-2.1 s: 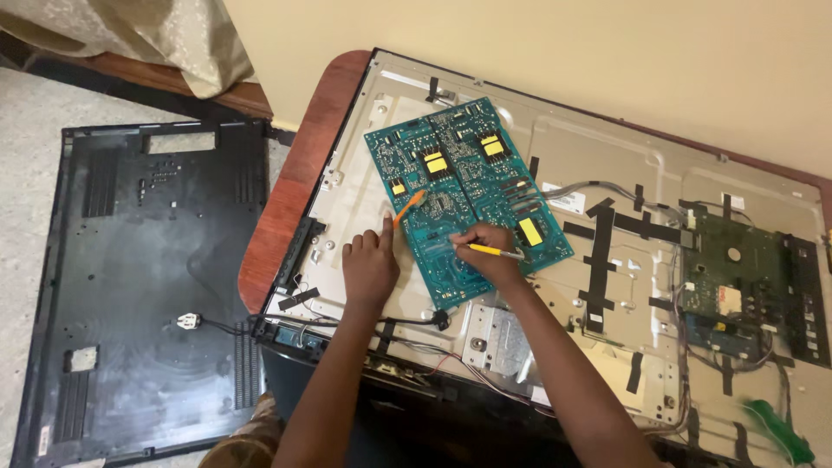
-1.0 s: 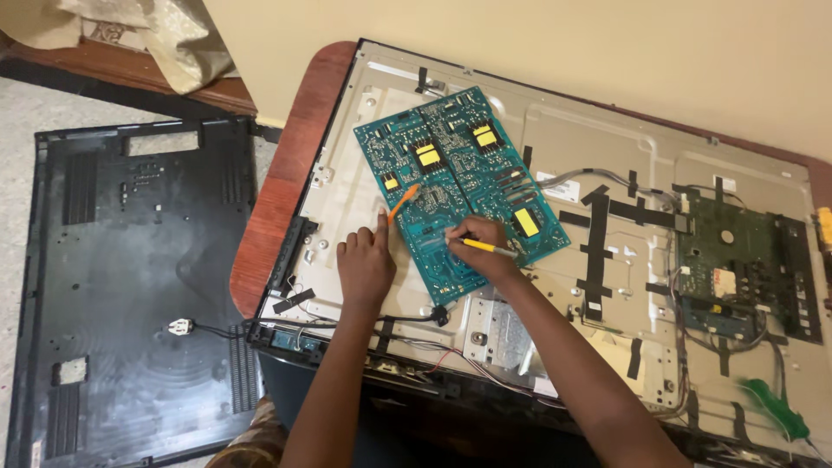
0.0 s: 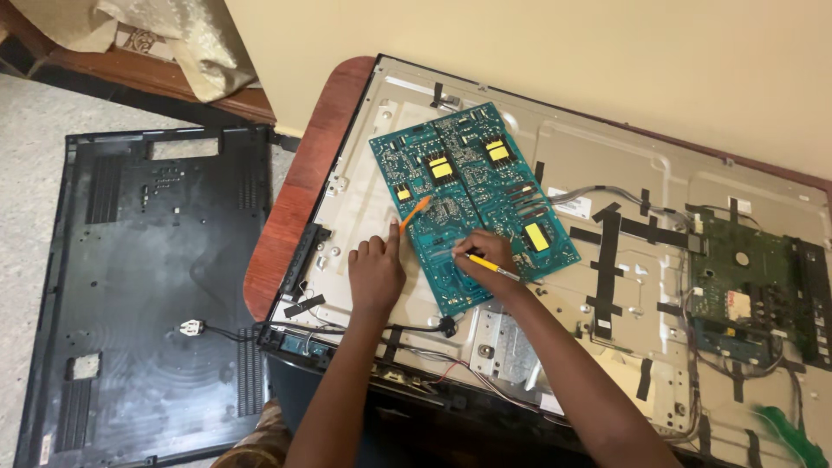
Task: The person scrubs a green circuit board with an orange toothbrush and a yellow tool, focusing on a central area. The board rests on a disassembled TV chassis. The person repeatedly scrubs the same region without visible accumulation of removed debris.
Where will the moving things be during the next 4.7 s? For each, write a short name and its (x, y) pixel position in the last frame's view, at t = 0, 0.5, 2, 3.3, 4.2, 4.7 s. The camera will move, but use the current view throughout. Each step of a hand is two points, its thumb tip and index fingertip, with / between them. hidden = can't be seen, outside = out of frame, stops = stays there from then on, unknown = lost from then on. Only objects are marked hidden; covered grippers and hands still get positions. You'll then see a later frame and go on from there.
yellow-handled tool: (487, 265) (492, 263) (477, 271) (469, 278) stops
left hand: (390, 254)/(395, 223) (391, 257)/(396, 226) (406, 249)/(402, 221) stops
right hand: (457, 259)/(459, 256) (460, 259)/(461, 256) (445, 261)/(451, 257) (446, 259)/(450, 257) (448, 264)/(448, 257) (442, 267)/(445, 260)

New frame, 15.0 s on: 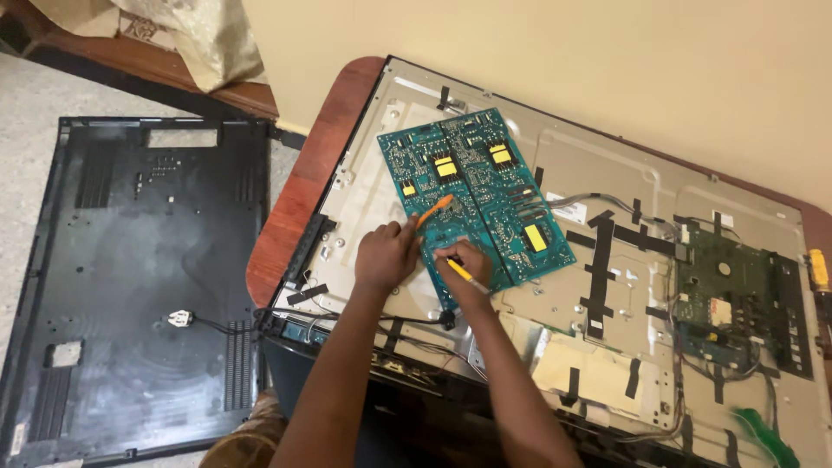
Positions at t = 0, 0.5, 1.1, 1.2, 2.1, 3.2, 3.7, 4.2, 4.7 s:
yellow-handled tool: (462, 272) (459, 273) (462, 279) (461, 274) (462, 272) (466, 269) (486, 277) (466, 275) (460, 281)
right hand: (439, 258)/(440, 253) (436, 260)/(438, 257) (438, 259)/(439, 257) (439, 258)/(440, 255) (436, 255)/(439, 251) (439, 258)/(442, 255) (459, 259)/(461, 254) (452, 260)/(454, 256) (446, 259)/(450, 256)

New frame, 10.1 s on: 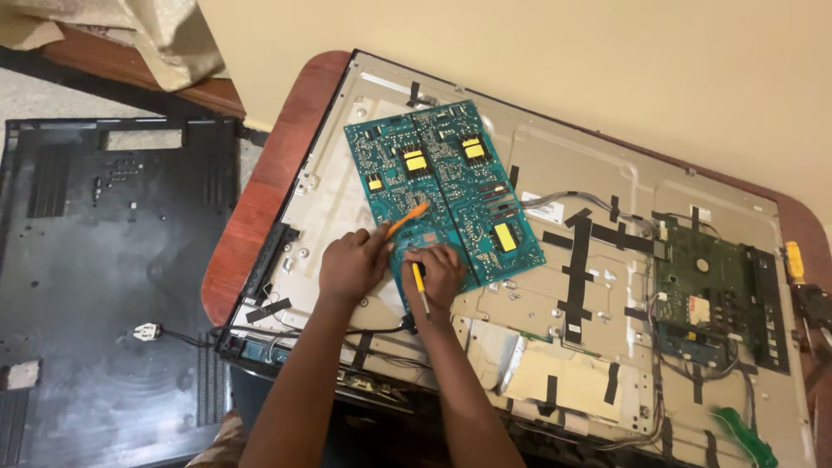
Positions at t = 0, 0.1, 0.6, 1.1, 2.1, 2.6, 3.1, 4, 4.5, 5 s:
yellow-handled tool: (419, 281) (416, 270) (416, 272) (417, 274) (432, 262) (442, 265) (439, 261) (435, 267) stops

